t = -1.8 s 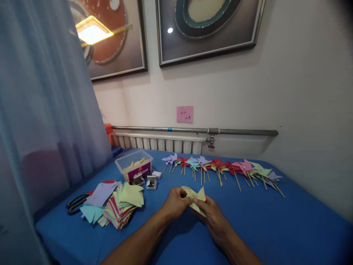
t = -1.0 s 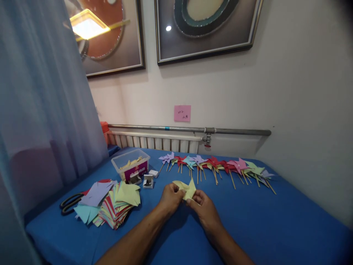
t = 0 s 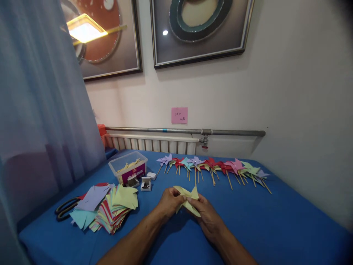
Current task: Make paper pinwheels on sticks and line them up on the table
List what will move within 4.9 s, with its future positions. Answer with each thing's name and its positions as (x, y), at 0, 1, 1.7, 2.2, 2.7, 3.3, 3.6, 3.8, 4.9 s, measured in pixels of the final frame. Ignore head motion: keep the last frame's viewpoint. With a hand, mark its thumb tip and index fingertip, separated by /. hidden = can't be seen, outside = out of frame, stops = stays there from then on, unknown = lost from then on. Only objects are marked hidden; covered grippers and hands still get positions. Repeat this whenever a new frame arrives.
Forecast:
wooden stick: hidden hidden hidden hidden hidden (176, 182) (182, 192) hidden hidden
left hand: (188, 197)/(184, 199) (187, 198)/(182, 198) (138, 155)/(138, 156) unknown
right hand: (186, 197)/(185, 195) (185, 198)/(185, 194) (184, 198)/(183, 195) (185, 199)/(183, 194) (185, 197)/(184, 194) (190, 194)/(192, 191) stops

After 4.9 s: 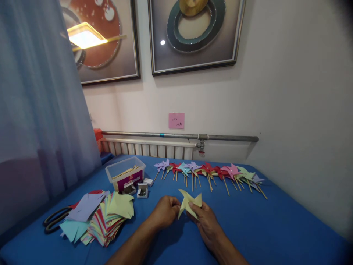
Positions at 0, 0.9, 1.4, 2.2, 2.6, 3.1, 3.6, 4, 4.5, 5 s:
yellow paper pinwheel: (190, 203) (191, 203) (192, 203) (193, 203) (192, 201) (193, 202) (203, 196) (203, 197) (182, 178) (173, 166)
wooden stick: hidden hidden hidden hidden hidden hidden (186, 205) (186, 204) (173, 191) (168, 179)
left hand: (179, 208)/(181, 212) (180, 210)/(182, 214) (179, 210)/(183, 215) (179, 209)/(183, 215) (179, 208)/(185, 214) (180, 209)/(185, 215) (178, 207)/(180, 209) (176, 207)/(179, 210) (167, 197)/(169, 200) (163, 186)/(164, 187)
right hand: (187, 200)/(188, 200) (188, 200)/(189, 200) (188, 201)/(190, 199) (189, 200)/(190, 197) (188, 199)/(191, 196) (189, 199)/(190, 196) (201, 194)/(204, 193) (200, 194)/(205, 195) (188, 197)/(191, 205) (176, 211)/(180, 221)

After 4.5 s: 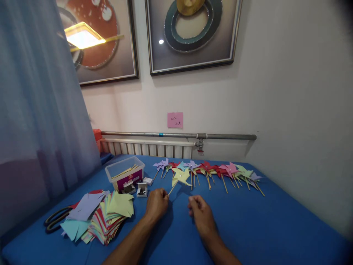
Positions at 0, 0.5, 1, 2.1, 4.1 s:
yellow paper pinwheel: (180, 177) (172, 165) hidden (171, 164) (171, 164)
wooden stick: (172, 189) (167, 178) hidden (169, 175) (169, 175)
yellow slit paper square: (121, 204) (121, 204) (121, 204) (121, 204) (185, 196)
left hand: (166, 195)/(168, 198) (162, 184)/(164, 186) unknown
right hand: (187, 195)/(190, 203) (175, 209)/(179, 219) (175, 210)/(177, 219) (180, 201)/(182, 212) unknown

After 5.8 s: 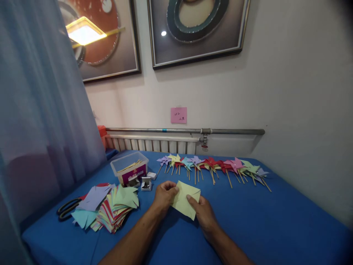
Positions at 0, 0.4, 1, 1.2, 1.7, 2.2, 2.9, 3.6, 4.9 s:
left hand: (181, 187)/(177, 189) (182, 187)/(177, 188) (183, 192)/(186, 192) (182, 192)/(187, 189) (182, 196)/(188, 196) (184, 197)/(187, 198) (186, 197)/(179, 198) (185, 197)/(178, 197) (184, 201)/(179, 200)

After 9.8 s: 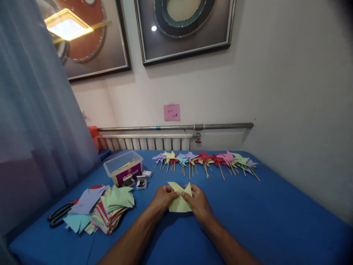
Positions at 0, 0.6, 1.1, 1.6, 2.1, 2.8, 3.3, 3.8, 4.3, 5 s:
yellow slit paper square: (180, 198) (180, 198) (172, 191) (178, 196) (178, 197) (178, 198) (173, 190) stops
left hand: (182, 193)/(174, 195) (182, 194)/(175, 195) (172, 187)/(168, 188) (180, 192)/(175, 193) unknown
right hand: (180, 192)/(183, 187) (180, 191)/(183, 187) (180, 193)/(179, 179) (180, 188)/(182, 189) (179, 189)/(184, 184) (180, 190)/(183, 184) (178, 198)/(175, 184) (177, 191)/(177, 196) (178, 193)/(180, 199) (179, 190)/(182, 191)

